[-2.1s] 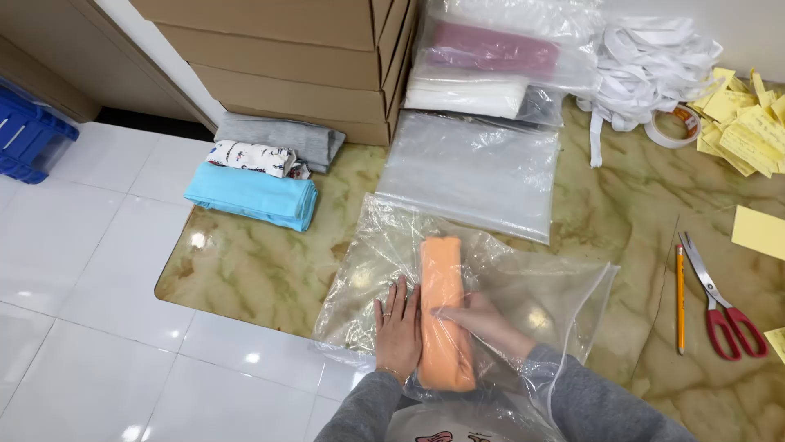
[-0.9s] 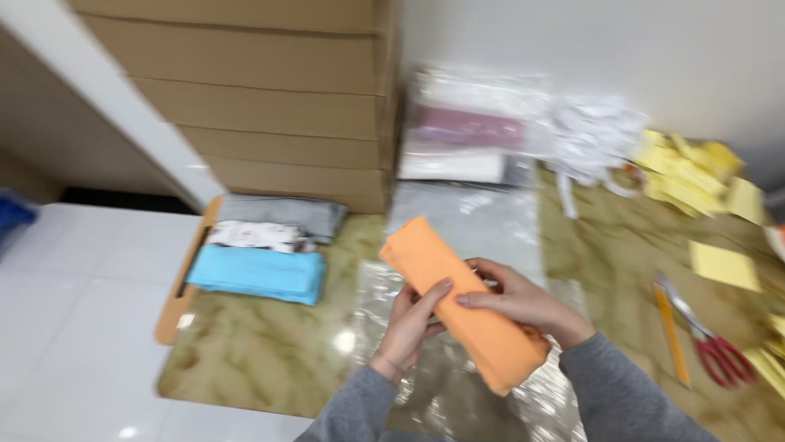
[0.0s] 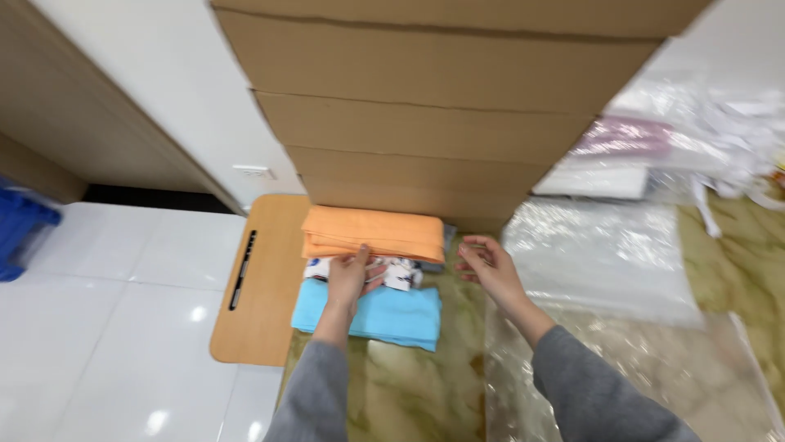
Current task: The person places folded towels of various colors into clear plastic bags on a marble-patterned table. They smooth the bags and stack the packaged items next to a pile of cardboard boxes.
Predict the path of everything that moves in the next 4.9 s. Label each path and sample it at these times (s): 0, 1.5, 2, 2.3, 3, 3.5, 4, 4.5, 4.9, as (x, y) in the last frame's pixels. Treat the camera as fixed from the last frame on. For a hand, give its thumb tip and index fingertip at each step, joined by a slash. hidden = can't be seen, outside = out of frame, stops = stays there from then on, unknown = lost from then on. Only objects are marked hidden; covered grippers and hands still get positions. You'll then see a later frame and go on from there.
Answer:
clear plastic zip bag: (626, 387) (658, 420) (653, 415) (653, 415) (630, 411) outside outside outside outside
left hand: (366, 241)/(362, 254) (645, 413)/(631, 365) (529, 391)/(496, 354) outside outside outside (710, 387)/(700, 377) outside (668, 397)/(675, 380)
right hand: (461, 248)/(465, 241) (646, 390)/(653, 391) (779, 439)/outside outside outside outside outside outside outside

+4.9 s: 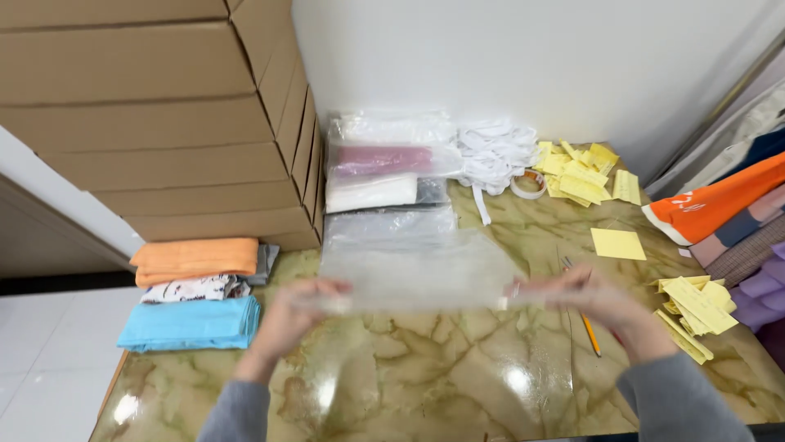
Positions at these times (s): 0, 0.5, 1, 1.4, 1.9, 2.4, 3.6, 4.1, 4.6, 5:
clear plastic zip bag: (429, 295) (428, 396) (427, 355) (427, 358) (426, 356) (426, 356) (410, 269) (387, 264) (384, 254) (385, 246)
left hand: (340, 312)/(343, 299) outside (359, 364)/(356, 370) (362, 382)/(332, 353) (425, 401)/(406, 355) (380, 400)/(356, 365) (326, 261)/(329, 266) (321, 263)/(324, 271) (331, 253)/(331, 258) (330, 250)/(331, 257)
right hand: (534, 302)/(530, 293) outside (491, 342)/(495, 348) (491, 348)/(501, 348) (426, 375)/(444, 341) (490, 382)/(503, 349) (499, 319)/(503, 318) (465, 294)/(481, 310) (465, 288)/(480, 293) (470, 278)/(479, 284)

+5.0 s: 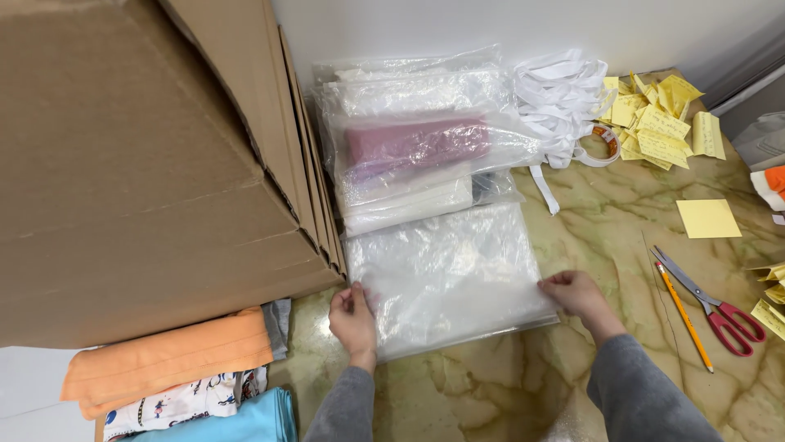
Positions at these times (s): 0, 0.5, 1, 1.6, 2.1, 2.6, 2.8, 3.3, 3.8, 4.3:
folded dark pink towel: (417, 144) (417, 144) (417, 144) (423, 147) (449, 256) (513, 361) (574, 401) outside outside outside
clear plastic zip bag: (434, 144) (434, 144) (434, 144) (439, 138) (508, 279) (560, 354) (612, 375) (529, 417) outside outside
left hand: (360, 284)/(362, 290) (459, 317)/(440, 281) (426, 319)/(407, 289) (424, 261)/(424, 248) (447, 270)/(452, 258) (548, 411)/(566, 396) outside/(635, 440) outside outside outside
right hand: (538, 283)/(546, 286) (454, 293)/(465, 255) (507, 240)/(523, 215) (520, 116)/(542, 123) (573, 407)/(557, 368) (605, 409)/(572, 407) (616, 420)/(592, 411) (565, 409)/(544, 398) outside/(540, 436) outside/(638, 405)

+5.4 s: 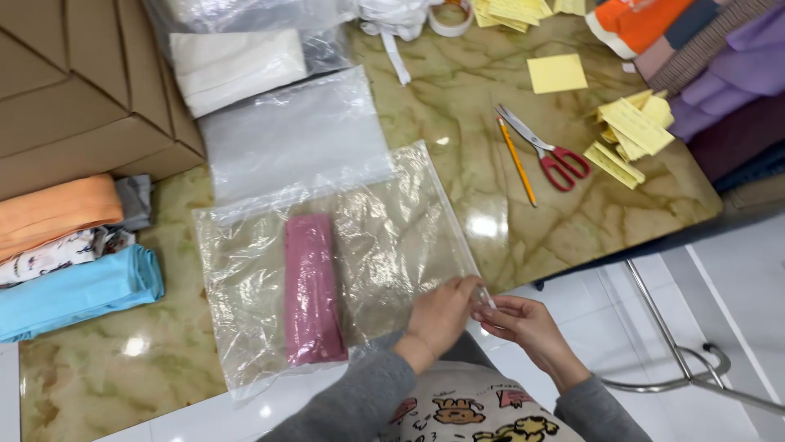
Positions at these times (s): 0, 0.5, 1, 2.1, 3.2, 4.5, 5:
folded dark pink towel: (313, 289) (313, 289) (313, 289) (313, 289) (318, 300) (86, 329) (62, 262)
clear plastic zip bag: (341, 268) (334, 257) (353, 269) (342, 271) (357, 292) (334, 267) (334, 267)
left hand: (466, 304)/(478, 288) (479, 293)/(479, 288) (380, 156)/(377, 154) (460, 276)/(461, 273) (283, 313)/(280, 294) (63, 329)/(84, 319) (42, 268)/(80, 280)
right hand: (485, 313)/(479, 306) (487, 317)/(491, 324) (487, 313)/(502, 324) (484, 260)/(479, 250) (303, 294)/(321, 284) (147, 325)/(173, 285) (129, 240)/(157, 219)

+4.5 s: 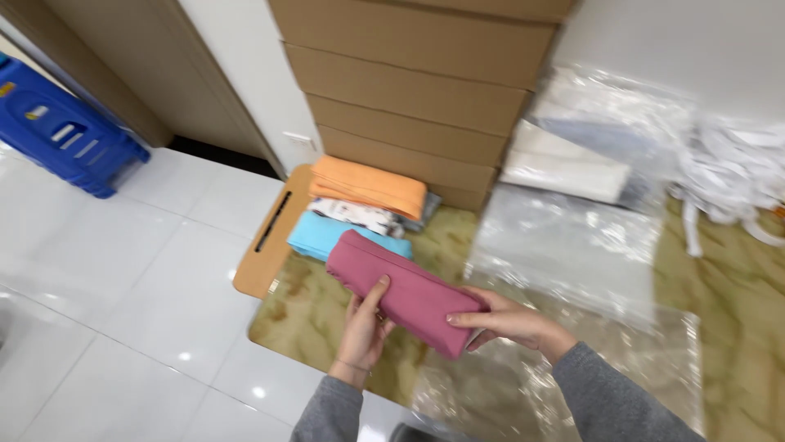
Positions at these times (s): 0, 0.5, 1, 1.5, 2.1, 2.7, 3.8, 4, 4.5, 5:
folded dark pink towel: (405, 292) (355, 216) stops
clear plastic zip bag: (558, 374) (558, 374) (558, 374) (545, 378) (556, 363) (555, 379) (555, 379) (555, 379) (557, 385) (612, 403)
left hand: (385, 279)/(380, 275) (342, 212)/(344, 231) (431, 319)/(427, 320) (470, 239)/(467, 245) (514, 270)/(495, 238) (495, 314)/(483, 279) (429, 425)/(451, 391) outside/(446, 392) (677, 314)/(660, 286) (750, 336)/(751, 336)
right hand: (450, 322)/(444, 294) (401, 230)/(417, 224) (657, 400)/(670, 394) (676, 311)/(683, 320) (659, 305)/(686, 289) (628, 344)/(654, 311) outside/(660, 430) outside/(734, 436) (659, 423)/(675, 430) (780, 362)/(782, 350)

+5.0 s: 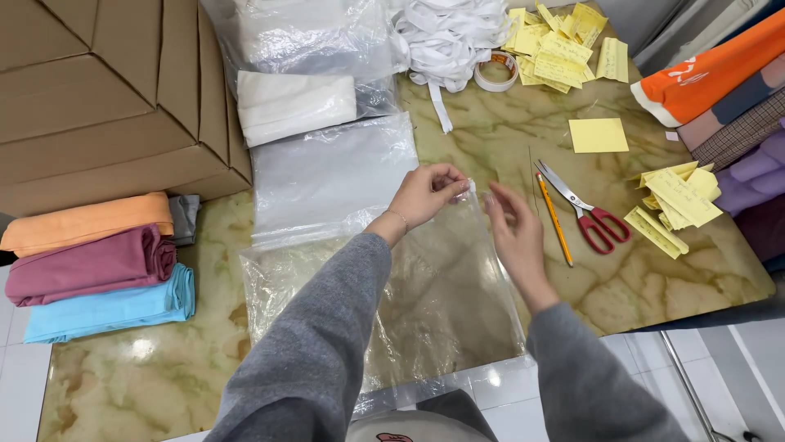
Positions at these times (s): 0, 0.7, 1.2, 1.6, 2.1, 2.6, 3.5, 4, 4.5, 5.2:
clear plastic zip bag: (390, 307) (383, 284) (379, 281) (379, 296) (393, 300) (462, 302) (456, 317) (444, 321) (364, 310) (365, 310)
left hand: (466, 187)/(468, 186) (415, 146)/(418, 146) (406, 144)/(401, 146) (257, 387)/(235, 400) outside/(334, 410) (369, 277)/(364, 275) (361, 301)/(349, 291) (358, 300)/(351, 306) (333, 341)/(311, 319) (312, 365)/(284, 340)
right hand: (488, 198)/(491, 185) (466, 240)/(464, 241) (521, 312)/(519, 311) (504, 308)/(503, 293) (435, 393)/(391, 363) (522, 342)/(512, 345) (527, 347)/(556, 341) (542, 331)/(540, 344) (440, 277)/(454, 251) (442, 311)/(463, 274)

